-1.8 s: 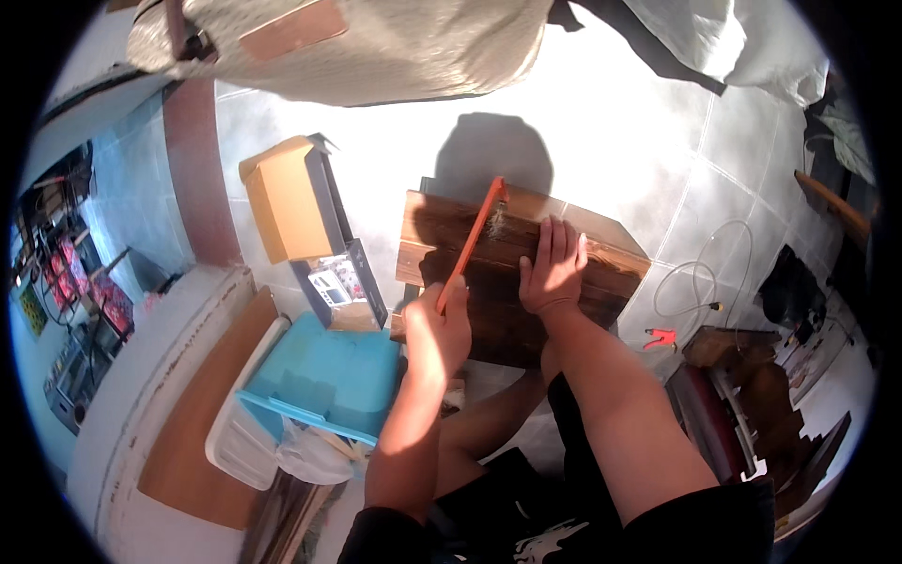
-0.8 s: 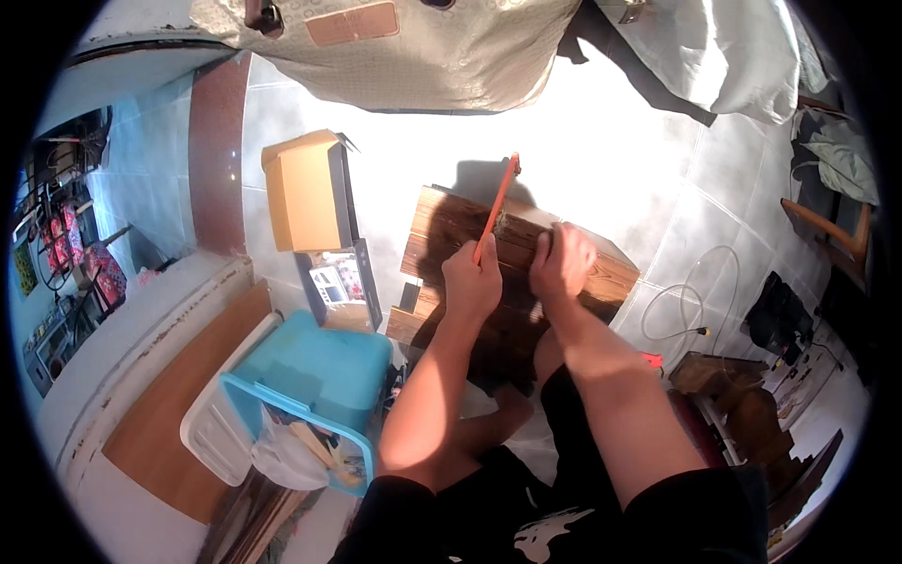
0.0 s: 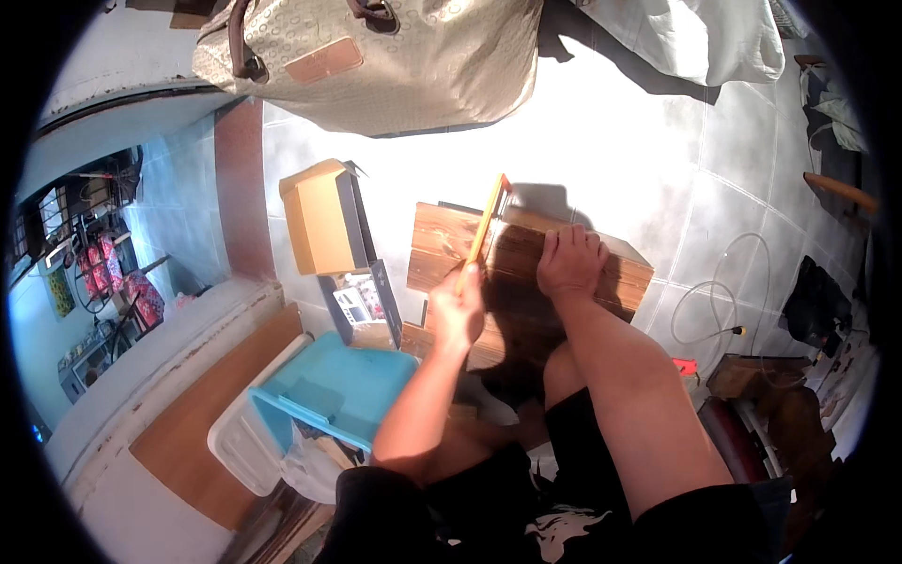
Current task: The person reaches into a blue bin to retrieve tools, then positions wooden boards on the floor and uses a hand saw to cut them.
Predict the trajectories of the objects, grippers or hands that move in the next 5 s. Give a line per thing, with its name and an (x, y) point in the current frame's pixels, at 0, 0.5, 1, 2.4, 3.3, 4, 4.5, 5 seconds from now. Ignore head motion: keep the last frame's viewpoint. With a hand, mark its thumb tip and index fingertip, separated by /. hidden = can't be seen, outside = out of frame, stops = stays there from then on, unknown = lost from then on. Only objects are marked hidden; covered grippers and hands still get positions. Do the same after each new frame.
orange hacksaw: (486, 226) (482, 230) (473, 256) (481, 217) (484, 232) (481, 253) (494, 225) (490, 235)
left hand: (468, 264)/(478, 283) (469, 277)/(475, 288) (465, 292)/(472, 299) (470, 253)/(474, 275) (474, 273)/(480, 281) (469, 292)/(479, 295) (479, 271)/(488, 276) (479, 280)/(489, 283)

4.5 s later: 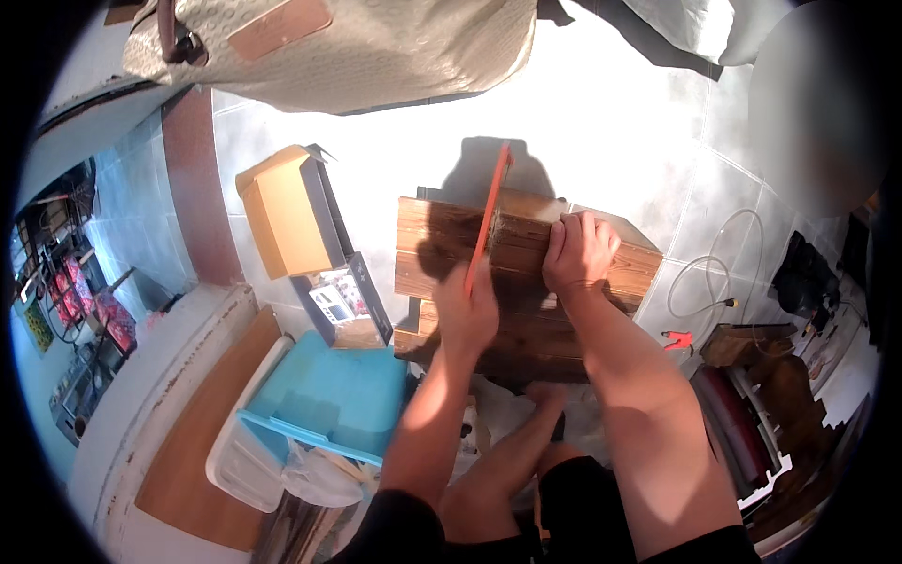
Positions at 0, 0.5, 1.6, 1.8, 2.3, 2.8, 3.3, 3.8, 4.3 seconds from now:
orange hacksaw: (489, 214) (484, 226) (477, 263) (485, 214) (480, 264) (482, 226) (488, 226) (477, 253) (487, 220)
left hand: (478, 270)/(485, 273) (477, 279)/(486, 280) (471, 306)/(478, 304) (473, 271)/(482, 273) (470, 314)/(476, 309) (473, 287)/(478, 288) (480, 280)/(484, 283) (471, 289)/(479, 293) (479, 267)/(483, 278)

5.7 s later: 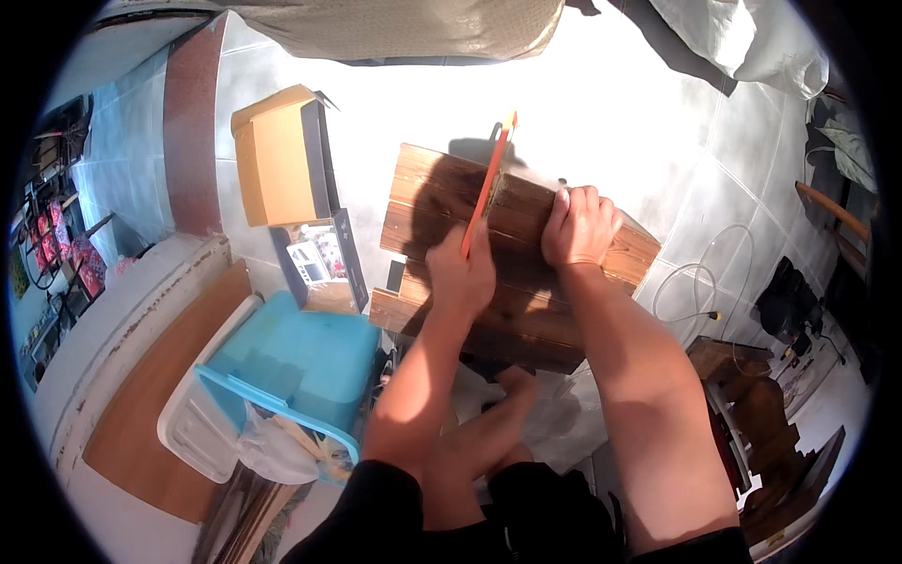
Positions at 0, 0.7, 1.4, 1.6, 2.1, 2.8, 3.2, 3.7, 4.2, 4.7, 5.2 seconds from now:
orange hacksaw: (490, 180) (486, 210) (491, 196) (478, 225) (500, 198) (322, 336) (282, 456) (277, 419) stops
wooden-handled hand saw: hidden hidden hidden hidden hidden hidden hidden hidden hidden (306, 431) (338, 457)
brown wooden plank panel: (507, 257) (507, 257) (507, 257) (507, 257) (501, 264) (518, 249) (527, 237) (532, 234) (530, 245) (538, 235) (536, 237)
left hand: (480, 228)/(482, 238) (473, 255)/(477, 258) (475, 247)/(480, 252) (460, 268)/(469, 268) (481, 246)/(475, 274) (349, 427)/(339, 410) (305, 480)/(307, 481) (320, 384)/(316, 377) (326, 361)/(324, 352) (303, 447)/(297, 439) (351, 500)/(343, 493)
right hand: (560, 193)/(567, 199) (562, 194)/(568, 199) (562, 195)/(569, 199) (560, 197)/(568, 202) (575, 182)/(582, 184) (594, 166)/(606, 158) (592, 152)/(606, 148) (599, 145)/(612, 142) (601, 152)/(616, 149) (607, 143)/(622, 140) (603, 145)/(616, 143)

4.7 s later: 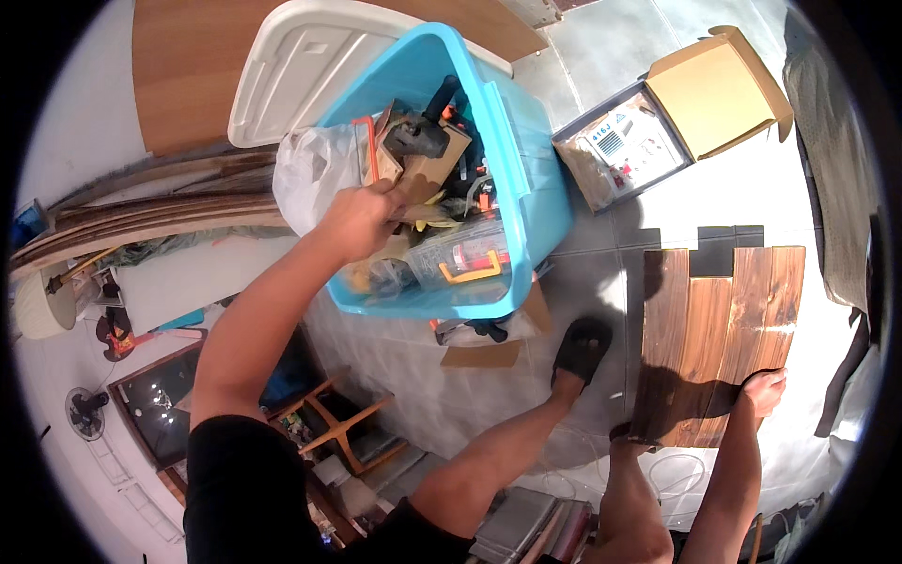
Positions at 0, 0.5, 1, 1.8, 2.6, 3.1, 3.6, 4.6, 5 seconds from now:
wooden-handled hand saw: (416, 216) (396, 271) (376, 214) (744, 313) (757, 310) (749, 314) (728, 316) (741, 297) (743, 295)
brown wooden plank panel: (716, 348) (716, 348) (708, 341) (729, 333) (729, 342) stops
left hand: (389, 224)/(395, 209) (348, 321)/(349, 305) (348, 335)/(357, 312) (698, 335)/(696, 317) (709, 329)/(708, 314) (691, 331)/(689, 319) (683, 336)/(680, 322) (689, 323)/(684, 306) (690, 317)/(689, 304)
right hand: (786, 369)/(783, 374) (784, 366)/(779, 371) (773, 357)/(766, 363) (769, 354)/(762, 353) (773, 357)/(762, 354) (771, 358)/(762, 357) (770, 358)/(761, 359) (772, 353)/(763, 355) (772, 352)/(765, 352)

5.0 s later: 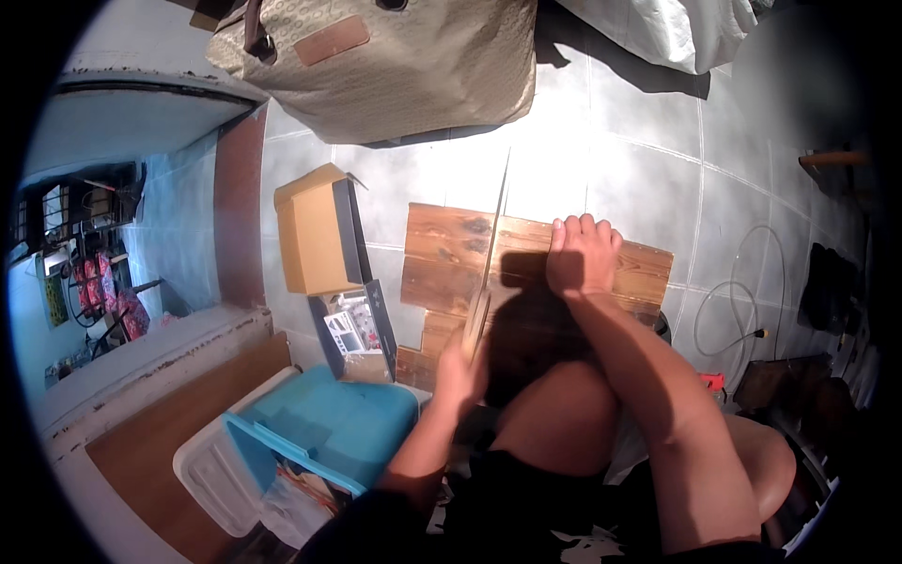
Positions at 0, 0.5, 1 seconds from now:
wooden-handled hand saw: (488, 265) (495, 267) (484, 316)
left hand: (480, 342)/(474, 335) (491, 333)/(482, 325) (474, 394)/(470, 385)

